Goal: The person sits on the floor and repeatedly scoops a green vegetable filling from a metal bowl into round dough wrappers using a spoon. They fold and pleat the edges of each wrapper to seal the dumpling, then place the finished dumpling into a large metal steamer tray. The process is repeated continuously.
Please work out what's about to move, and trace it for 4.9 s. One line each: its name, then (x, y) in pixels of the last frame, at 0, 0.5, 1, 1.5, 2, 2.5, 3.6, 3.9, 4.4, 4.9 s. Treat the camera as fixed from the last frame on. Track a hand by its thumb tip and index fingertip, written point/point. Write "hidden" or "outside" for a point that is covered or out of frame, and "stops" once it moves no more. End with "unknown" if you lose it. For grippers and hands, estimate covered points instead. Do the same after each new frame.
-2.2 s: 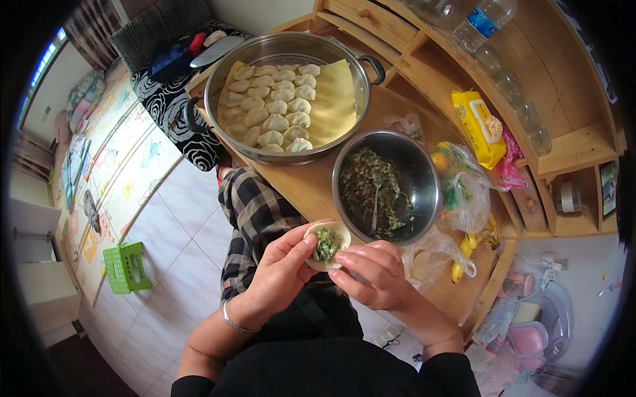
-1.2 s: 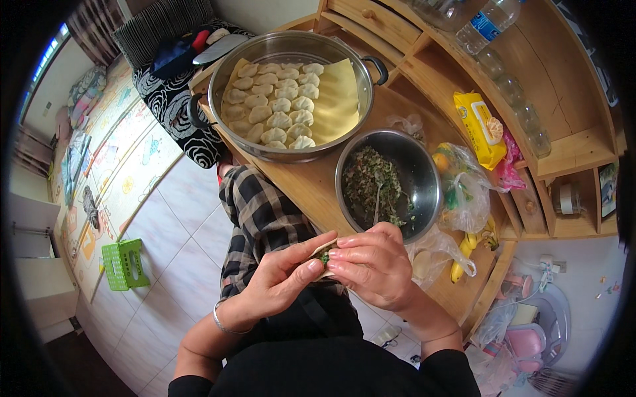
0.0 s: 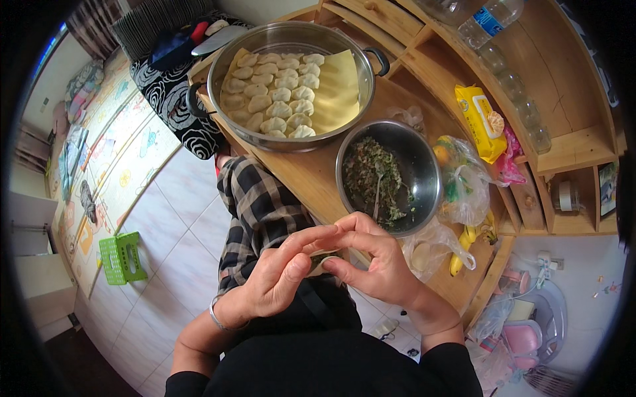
dumpling with green filling: (322, 262) (316, 264) (311, 259) (305, 259) (305, 255) (314, 256) (315, 256) (322, 267) (319, 273) (316, 272)
left hand: (306, 256)/(329, 225) (311, 267)/(323, 222) (329, 290)/(324, 221) (316, 277)/(321, 218) (323, 276)/(318, 216) (291, 254)/(315, 217) (282, 244)/(318, 220) (296, 250)/(323, 232) (296, 266)/(317, 245) (301, 277)/(323, 239)
right hand: (327, 265)/(323, 242) (328, 265)/(322, 251) (325, 264)/(318, 247) (320, 264)/(313, 249) (319, 262)/(310, 244) (336, 263)/(333, 230) (306, 290)/(327, 209) (293, 293)/(286, 223) (297, 280)/(280, 236) (303, 283)/(278, 242)

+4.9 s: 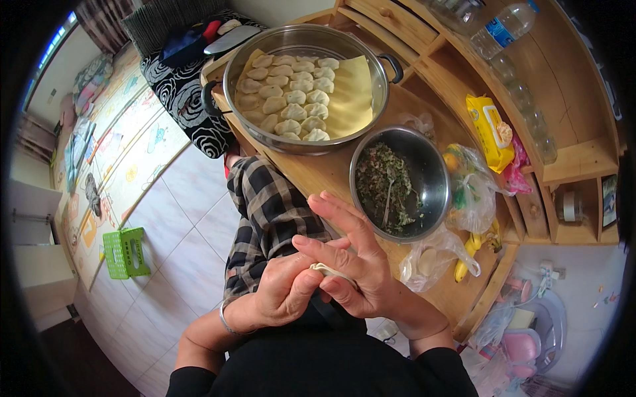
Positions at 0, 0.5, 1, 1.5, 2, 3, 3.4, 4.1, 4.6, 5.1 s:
dumpling with green filling: (332, 273) (330, 277) (317, 271) (305, 266) (294, 260) (280, 235) (279, 236) (285, 223) (348, 74) (356, 73)
left hand: (318, 278)/(339, 241) (335, 283)/(351, 251) (330, 294)/(324, 288) (322, 301)/(314, 289) (274, 252)/(304, 249) (270, 243)/(264, 233) (277, 241)/(266, 227) (275, 228)/(270, 225) (256, 216)/(250, 196) (240, 215)/(240, 207)
right hand: (319, 284)/(297, 243) (332, 290)/(302, 249) (329, 303)/(298, 264) (313, 306)/(288, 275) (273, 298)/(269, 200) (288, 247)/(284, 234) (295, 241)/(293, 228) (291, 233)/(292, 221) (359, 72)/(362, 75) (360, 69)/(364, 70)

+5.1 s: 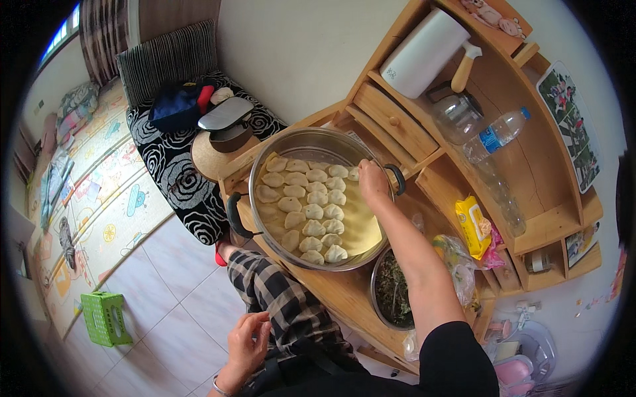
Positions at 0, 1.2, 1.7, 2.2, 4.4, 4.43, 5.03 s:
round dough wrapper: hidden hidden hidden (416, 335) (373, 343) (373, 343) (369, 350)
left hand: (269, 323)/(267, 316) (288, 339)/(290, 331) (324, 351)/(327, 343) (334, 355)/(338, 348) (366, 352)/(369, 351) (364, 351)/(367, 351) (356, 348)/(359, 346)
right hand: (358, 169)/(361, 169) (453, 268)/(458, 258) (423, 334)/(426, 326) (421, 331)/(424, 328) (374, 354)/(377, 346) (374, 354)/(377, 346) (391, 351)/(387, 341)

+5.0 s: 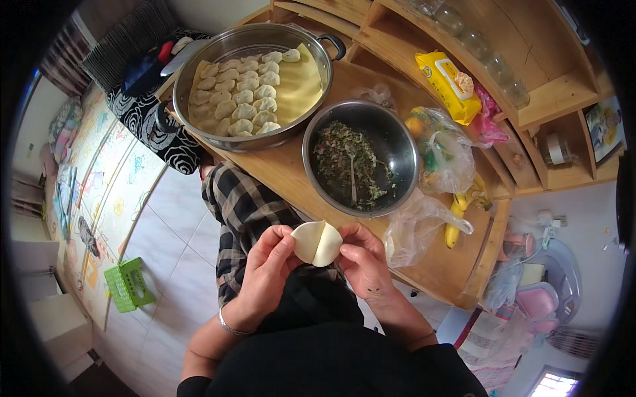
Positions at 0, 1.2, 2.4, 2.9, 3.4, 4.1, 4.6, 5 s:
round dough wrapper: (309, 242) (298, 254) (298, 243) stops
metal spoon: (353, 179) (353, 179) (389, 162) (385, 165) (383, 177) (376, 180) (368, 186) (365, 193)
left hand: (287, 237)/(294, 236) (301, 261)/(300, 255) (293, 244)/(301, 237) stops
right hand: (343, 246)/(337, 232) (381, 211)/(375, 204) (404, 175)/(397, 165) (400, 177)/(394, 170) (396, 190)/(389, 182) (390, 191)/(383, 184) (385, 195)/(378, 188) (383, 202)/(373, 195)

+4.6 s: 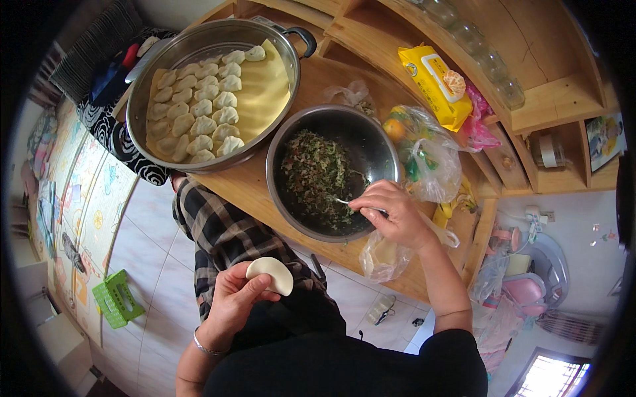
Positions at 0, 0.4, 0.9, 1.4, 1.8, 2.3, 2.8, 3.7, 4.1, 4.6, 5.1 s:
round dough wrapper: (271, 275) (272, 275) (270, 276) (269, 273) (269, 271) (294, 231) (303, 223) stops
metal spoon: (345, 202) (342, 209) (346, 209) (352, 215) (355, 211) (341, 219) (332, 238) (322, 243) (337, 232) (327, 248) (319, 250)
right hand: (364, 212)/(355, 206) (361, 218)/(350, 212) (364, 216)/(355, 210) (365, 216)/(356, 213) (377, 202)/(363, 203) (370, 236)/(358, 219) (347, 262)/(342, 251) (339, 269)/(329, 261) (356, 263)/(351, 247) (340, 270)/(334, 255) (331, 276)/(326, 265)

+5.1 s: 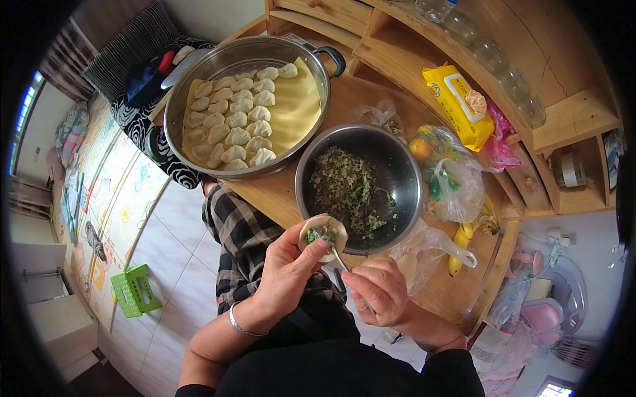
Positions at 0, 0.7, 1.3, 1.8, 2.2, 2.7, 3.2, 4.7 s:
round dough wrapper: (323, 237) (313, 241) (303, 247) (301, 261) (305, 271) (301, 277) (300, 285) (285, 305)
metal spoon: (339, 259) (360, 199) (348, 198) (340, 224) stops
left hand: (323, 240)/(327, 219) (305, 236)/(320, 220) (295, 240)/(311, 225) (279, 249)/(306, 235) (290, 264)/(313, 246) (296, 271)/(315, 256) (296, 280)/(314, 261) (272, 301)/(292, 255)
right hand: (348, 286)/(344, 274) (368, 223)/(362, 206) (358, 223)/(347, 206) (329, 289)/(316, 287) (322, 292)/(309, 290) (317, 301)/(307, 300) (307, 300)/(303, 295) (300, 304)/(292, 290)

